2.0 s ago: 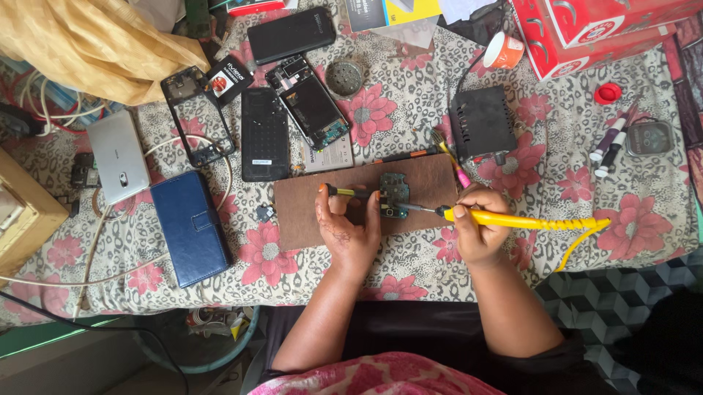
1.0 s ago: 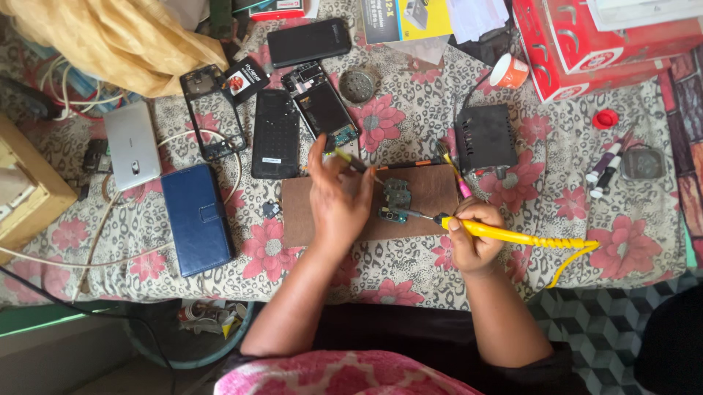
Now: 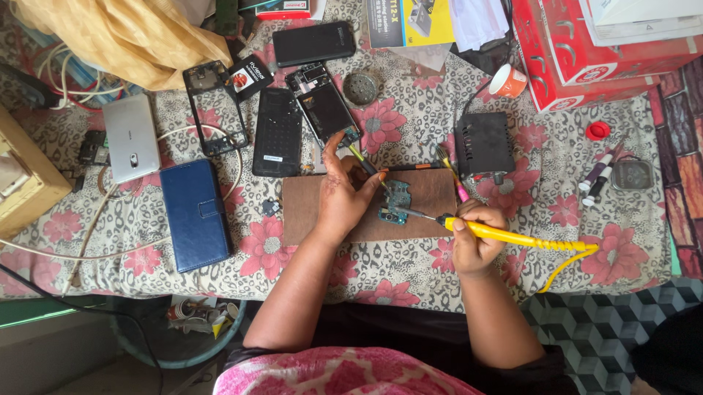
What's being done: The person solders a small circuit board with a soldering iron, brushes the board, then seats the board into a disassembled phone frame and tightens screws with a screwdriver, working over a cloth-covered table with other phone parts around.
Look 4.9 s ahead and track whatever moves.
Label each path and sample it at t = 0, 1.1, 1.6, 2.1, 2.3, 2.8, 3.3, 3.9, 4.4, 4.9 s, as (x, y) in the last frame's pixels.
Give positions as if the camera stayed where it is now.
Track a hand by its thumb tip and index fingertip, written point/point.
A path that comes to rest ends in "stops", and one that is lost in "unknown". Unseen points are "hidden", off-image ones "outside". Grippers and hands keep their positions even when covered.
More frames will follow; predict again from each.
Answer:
yellow soldering iron: (498, 234) (527, 245) (595, 215) (560, 199) (558, 196) (553, 191) stops
green and black screwdriver: (367, 166) (360, 165) (358, 162) (356, 161) (326, 165) (244, 187) (253, 194) (262, 203) stops
small blue-green circuit board: (395, 202) (395, 202) (395, 202) (395, 202) (395, 202) (395, 202) (395, 202) (404, 201) (403, 192) (386, 188)
pink and yellow toothbrush: (461, 191) (461, 191) (461, 191) (461, 191) (461, 191) (461, 191) (463, 197) (472, 206) (450, 208) (426, 204)
left hand: (381, 177)/(339, 132) (372, 172)/(325, 133) (372, 167)/(322, 131) (371, 164)/(320, 131) (345, 170)/(286, 143) (263, 190)/(199, 165) (276, 197)/(259, 158) (408, 225)/(398, 175) (420, 201)/(415, 162) (395, 179)/(409, 152)
right hand: (457, 219)/(469, 218) (492, 225)/(503, 221) (576, 183)/(584, 191) (541, 174)/(554, 166) (541, 174)/(555, 164) (541, 218)/(557, 213) (491, 221)/(499, 208) (485, 226)/(488, 205) (465, 223)/(470, 207) (442, 217)/(440, 197)

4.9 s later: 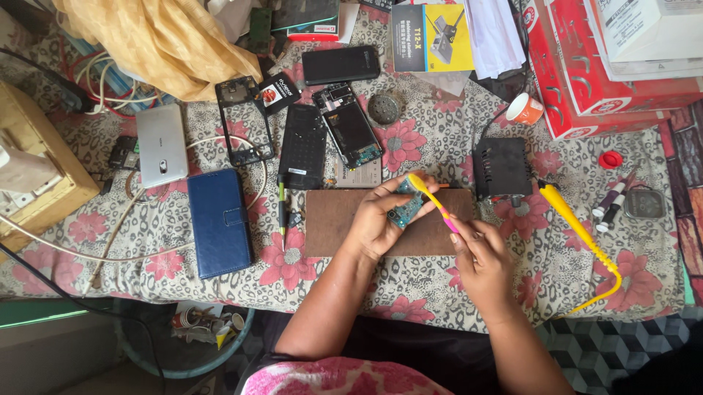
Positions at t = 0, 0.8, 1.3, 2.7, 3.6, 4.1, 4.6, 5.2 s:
small blue-green circuit board: (405, 205) (399, 210) (399, 208) (397, 206) (407, 220) (395, 212) (394, 195) (435, 187)
pink and yellow toothbrush: (449, 222) (440, 232) (444, 228) (427, 252) (469, 246) (458, 210) (437, 135) (432, 140)
left hand: (410, 196)/(424, 171) (380, 173)/(418, 176) (350, 168)/(418, 180) (342, 170)/(408, 180) (400, 204)/(405, 197) (383, 188)/(386, 186) (392, 185)/(392, 165) (392, 147)/(344, 110)
right hand: (454, 236)/(454, 216) (446, 254)/(440, 240) (453, 255)/(446, 238) (445, 271)/(438, 256) (468, 265)/(475, 248) (463, 237)/(465, 209) (440, 163)/(437, 142) (441, 192)/(452, 169)

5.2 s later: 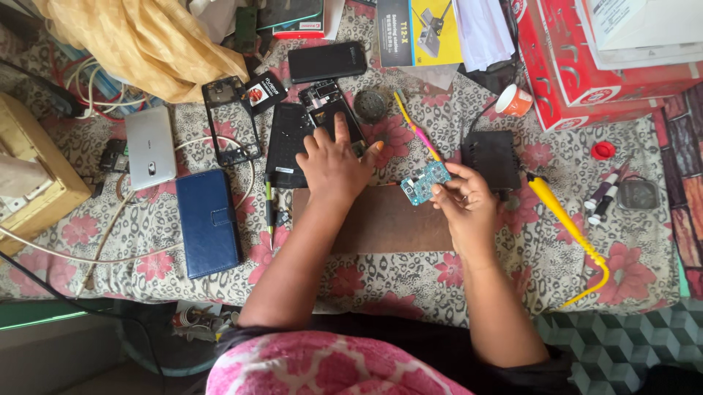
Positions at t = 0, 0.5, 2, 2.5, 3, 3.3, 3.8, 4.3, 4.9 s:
small blue-green circuit board: (425, 182) (419, 185) (436, 174) (433, 177) (403, 202) stops
opened phone body: (331, 117) (333, 119) (387, 219) (394, 229) (400, 238) stops
left hand: (384, 143)/(334, 107) (371, 126)/(313, 96) (399, 263)/(362, 219) (411, 308)/(381, 236) (403, 303)/(387, 243) (405, 272)/(376, 211) (398, 240)/(376, 194) (400, 242)/(382, 197) (400, 243)/(384, 203)
right hand: (434, 188)/(446, 164) (427, 190)/(439, 165) (437, 183)/(458, 152) (434, 192)/(448, 163) (409, 220)/(414, 188) (410, 224)/(415, 191) (404, 220)/(408, 188) stops

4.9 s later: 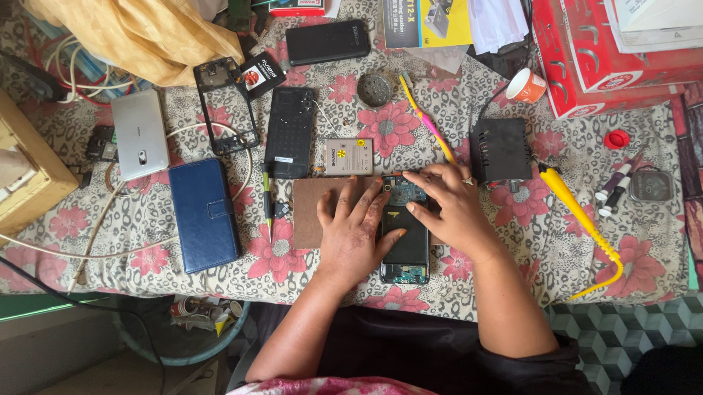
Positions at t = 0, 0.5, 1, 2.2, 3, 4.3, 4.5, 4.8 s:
left hand: (402, 233)/(386, 192) (402, 233)/(385, 198) (402, 233)/(389, 200) (399, 230)/(396, 202) (401, 230)/(397, 203) (395, 221)/(394, 195) (395, 223)/(390, 194) (369, 200)/(354, 179)
right hand: (407, 207)/(406, 175) (421, 200)/(418, 176) (426, 195)/(416, 177) (425, 200)/(410, 178) (424, 198)/(423, 183) (422, 190)/(423, 173) stops

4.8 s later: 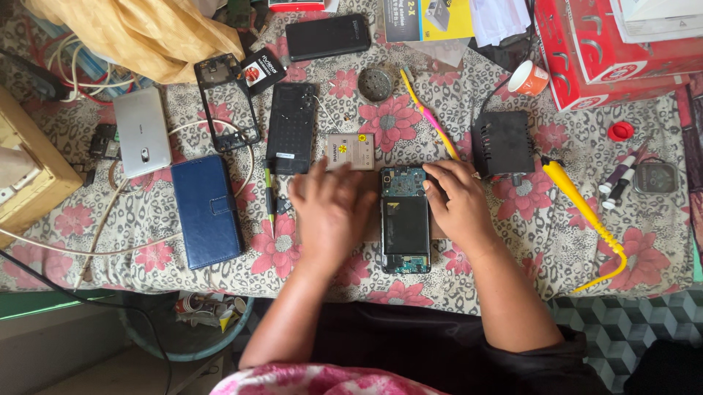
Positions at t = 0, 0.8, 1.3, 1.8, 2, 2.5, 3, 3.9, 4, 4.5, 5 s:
hollow black phone frame: (227, 102) (227, 102) (224, 100) (217, 86) (214, 94) (298, 146) (402, 211) (406, 220) stops
left hand: (371, 196)/(356, 174) (299, 153)/(275, 141) (267, 112)/(244, 115) (230, 100)/(220, 109) (193, 88)/(191, 100) (269, 172)/(276, 178) (374, 231)/(378, 236) (399, 287)/(375, 223) (399, 290)/(377, 225) stops
right hand: (425, 184)/(426, 168) (423, 184)/(426, 169) (421, 185)/(424, 171) (420, 186)/(424, 172) (418, 185)/(422, 170) (425, 179)/(431, 159) (423, 187)/(429, 156) (415, 202)/(426, 159) stops

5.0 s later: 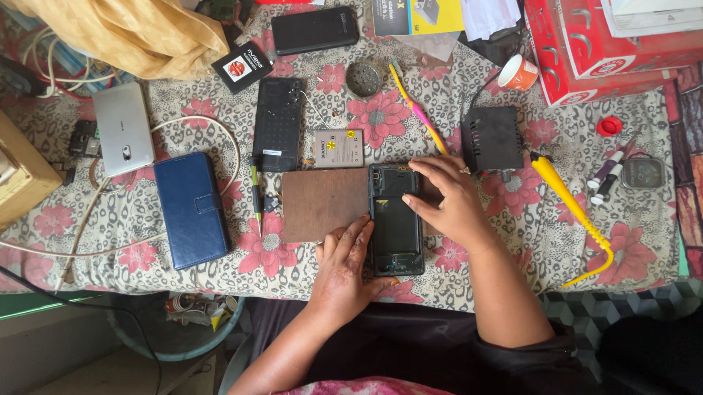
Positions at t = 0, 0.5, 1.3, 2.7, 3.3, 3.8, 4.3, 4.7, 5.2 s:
opened phone body: (397, 219) (397, 218) (398, 217) (401, 210) (405, 207) (404, 201) (405, 203) (403, 201) (392, 207)
hollow black phone frame: (397, 219) (397, 218) (397, 217) (401, 210) (405, 206) (404, 201) (405, 203) (402, 201) (392, 207)
left hand: (391, 291)/(370, 221) (392, 287)/(371, 221) (391, 286)/(372, 222) (382, 281)/(372, 204) (392, 164)/(400, 166) (383, 154)/(388, 166) (383, 156)/(393, 159) (383, 155)/(385, 158) (384, 163)/(385, 162)
right hand: (406, 197)/(411, 164) (403, 197)/(403, 164) (398, 196)/(396, 163) (407, 184)/(398, 156) (411, 180)/(409, 144) (409, 165)/(411, 134) (416, 156)/(411, 145) (411, 156)/(411, 141) (408, 155)/(401, 152)

